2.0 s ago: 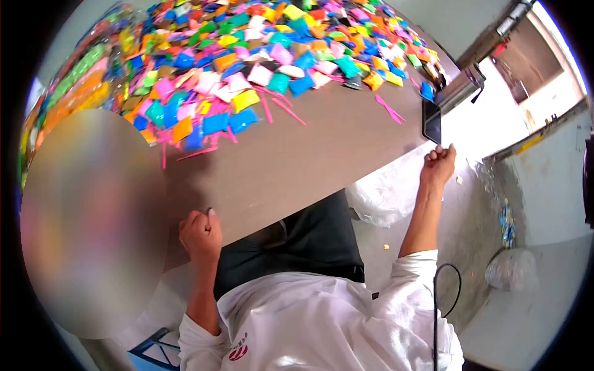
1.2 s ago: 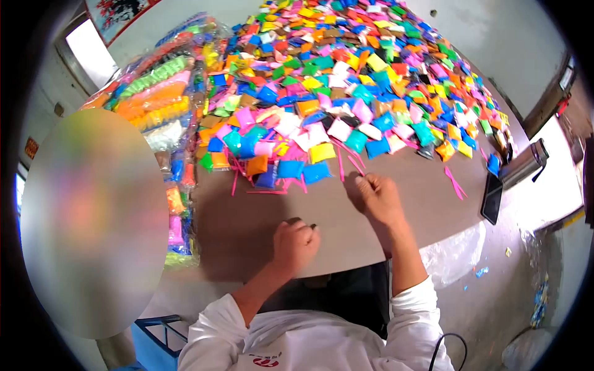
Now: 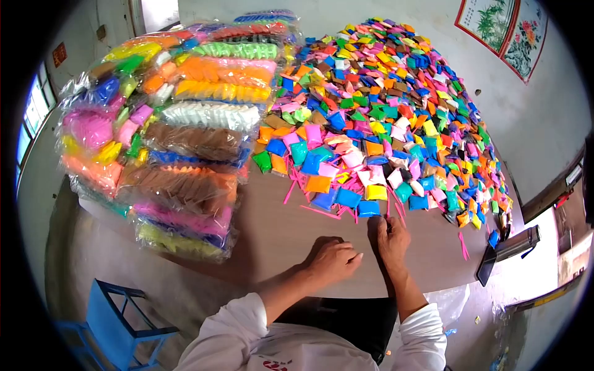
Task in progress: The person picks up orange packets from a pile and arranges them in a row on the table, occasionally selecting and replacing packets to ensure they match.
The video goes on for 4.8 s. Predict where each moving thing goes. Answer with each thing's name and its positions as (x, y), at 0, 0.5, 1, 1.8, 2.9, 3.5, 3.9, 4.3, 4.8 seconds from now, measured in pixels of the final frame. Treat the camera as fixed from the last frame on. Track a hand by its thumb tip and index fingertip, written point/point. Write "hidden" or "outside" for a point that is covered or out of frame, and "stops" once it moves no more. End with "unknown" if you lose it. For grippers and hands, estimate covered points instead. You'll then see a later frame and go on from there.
orange packet: (317, 184) (317, 184) (318, 184) (336, 219) (317, 252) (315, 253) (317, 254) (307, 221) (289, 231)
left hand: (361, 254)/(349, 259) (301, 254)/(292, 261) (308, 254)/(299, 264) (303, 251)/(293, 260) (316, 262)/(306, 259) (320, 269)/(315, 263) (316, 265)/(310, 262) (313, 264)/(299, 268) (314, 274)/(308, 273)
right hand: (382, 217)/(385, 221) (318, 181)/(326, 173) (319, 189)/(329, 177) (339, 218)/(342, 208) (319, 250)/(311, 246) (316, 255)/(309, 253) (317, 255)/(309, 250) (307, 219)/(308, 220) (295, 231)/(300, 212)

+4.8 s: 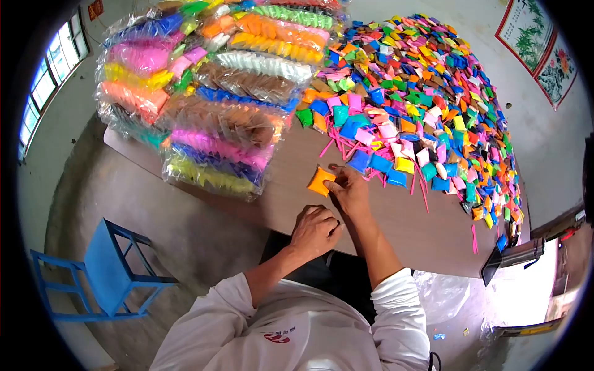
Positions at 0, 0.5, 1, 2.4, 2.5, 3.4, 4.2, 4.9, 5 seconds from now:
orange packet: (319, 122) (319, 122) (325, 132) (341, 214) (340, 213) (342, 215) (341, 212) (351, 205) (351, 196)
right hand: (327, 182)/(335, 166) (318, 147)/(315, 133) (329, 132)/(335, 131) (343, 208)/(335, 204) (344, 209)/(337, 204) (342, 205)/(338, 200) (342, 208)/(336, 199) (354, 197)/(347, 195) (353, 189)/(349, 189)

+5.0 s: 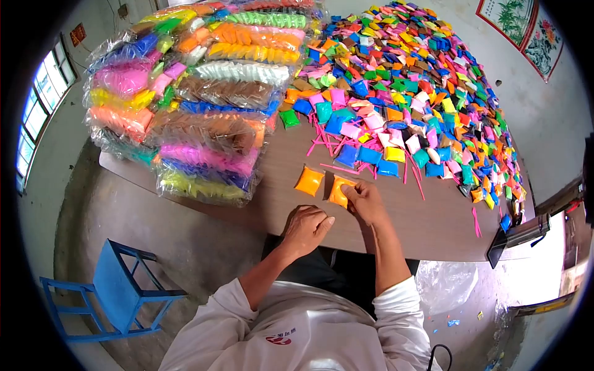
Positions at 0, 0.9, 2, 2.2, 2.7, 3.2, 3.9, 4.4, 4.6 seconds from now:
orange packet: (341, 191) (324, 187) (330, 186) stops
orange packet: hidden hidden hidden (327, 94) (339, 85) (354, 166) (333, 209) stops
left hand: (333, 218)/(321, 222) (333, 220)/(322, 223) (333, 221)/(325, 223) (333, 223)/(326, 222) (333, 215)/(325, 219) (330, 214)/(323, 219) (334, 220)/(333, 214) stops
right hand: (342, 184)/(338, 184) (319, 180)/(322, 165) (331, 101)/(327, 91) (327, 98)/(333, 85) (344, 80)/(338, 82) (354, 162)/(347, 162) (331, 210)/(325, 202) stops

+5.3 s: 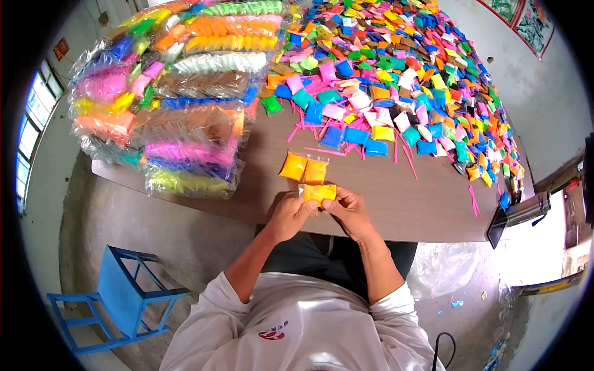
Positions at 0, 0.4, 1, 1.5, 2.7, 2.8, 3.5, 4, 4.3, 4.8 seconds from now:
orange packet: (318, 193) (321, 200) (323, 197) (320, 194) (338, 174) (337, 174) (327, 177) stops
left hand: (315, 199)/(315, 202) (321, 208)/(315, 210) (326, 212)/(316, 212) (319, 204)/(315, 209) (323, 210)/(306, 217) (324, 210)/(306, 217) (321, 212)/(308, 216) (322, 211)/(306, 216) (321, 212)/(305, 216) (322, 213)/(311, 215)
right hand: (328, 193)/(322, 188) (331, 189)/(328, 185) (327, 197)/(326, 196) (322, 201)/(323, 204) (341, 168)/(351, 167) (338, 169)/(349, 169) (314, 164)/(320, 159) (307, 147)/(310, 143) (284, 111)/(282, 101) (292, 80)/(293, 71)

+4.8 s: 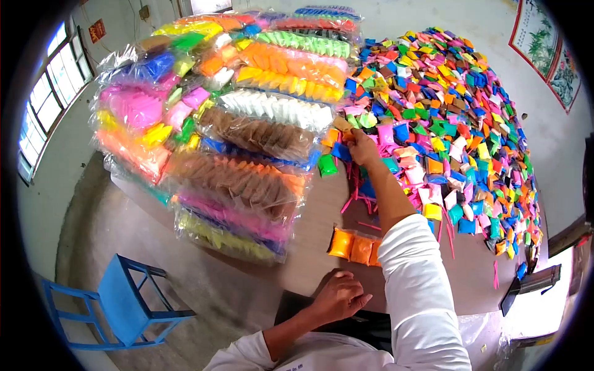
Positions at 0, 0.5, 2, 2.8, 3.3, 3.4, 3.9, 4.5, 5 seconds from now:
orange packet: (347, 136) (349, 133) (400, 271) (398, 260) stops
orange packet: (330, 137) (330, 137) (330, 137) (330, 137) (330, 137) (330, 137) (329, 138) (343, 126) (396, 255)
right hand: (350, 140)/(352, 128) (354, 135)/(355, 131) (403, 264)/(397, 259) (399, 262)/(406, 252) (402, 233)/(405, 230) (391, 205)/(393, 202) (334, 146)/(329, 135) (343, 124)/(344, 125) (411, 250)/(400, 242)

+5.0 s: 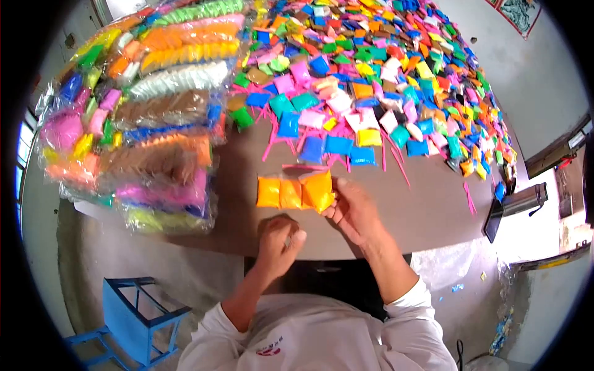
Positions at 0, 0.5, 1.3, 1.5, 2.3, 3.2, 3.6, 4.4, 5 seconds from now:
orange packet: (317, 190) (309, 230) (368, 205) (361, 198) stops
orange packet: (362, 91) (362, 91) (362, 91) (362, 91) (361, 91) (375, 153) (331, 219) (325, 240) (316, 238)
left hand: (303, 231)/(299, 232) (306, 232)/(301, 232) (312, 239)/(301, 242) (310, 238)/(301, 241) (311, 238)/(304, 238) (314, 238)/(304, 240) (313, 237)/(302, 238) (327, 248)/(316, 241) (323, 256)/(318, 245)
right hand: (336, 181)/(321, 175) (314, 228)/(309, 225) (370, 201)/(366, 194) (359, 195)/(362, 187) (368, 89)/(369, 76) (377, 148)/(369, 146) (337, 215)/(326, 216) (335, 244)/(338, 243) (328, 242)/(325, 236)

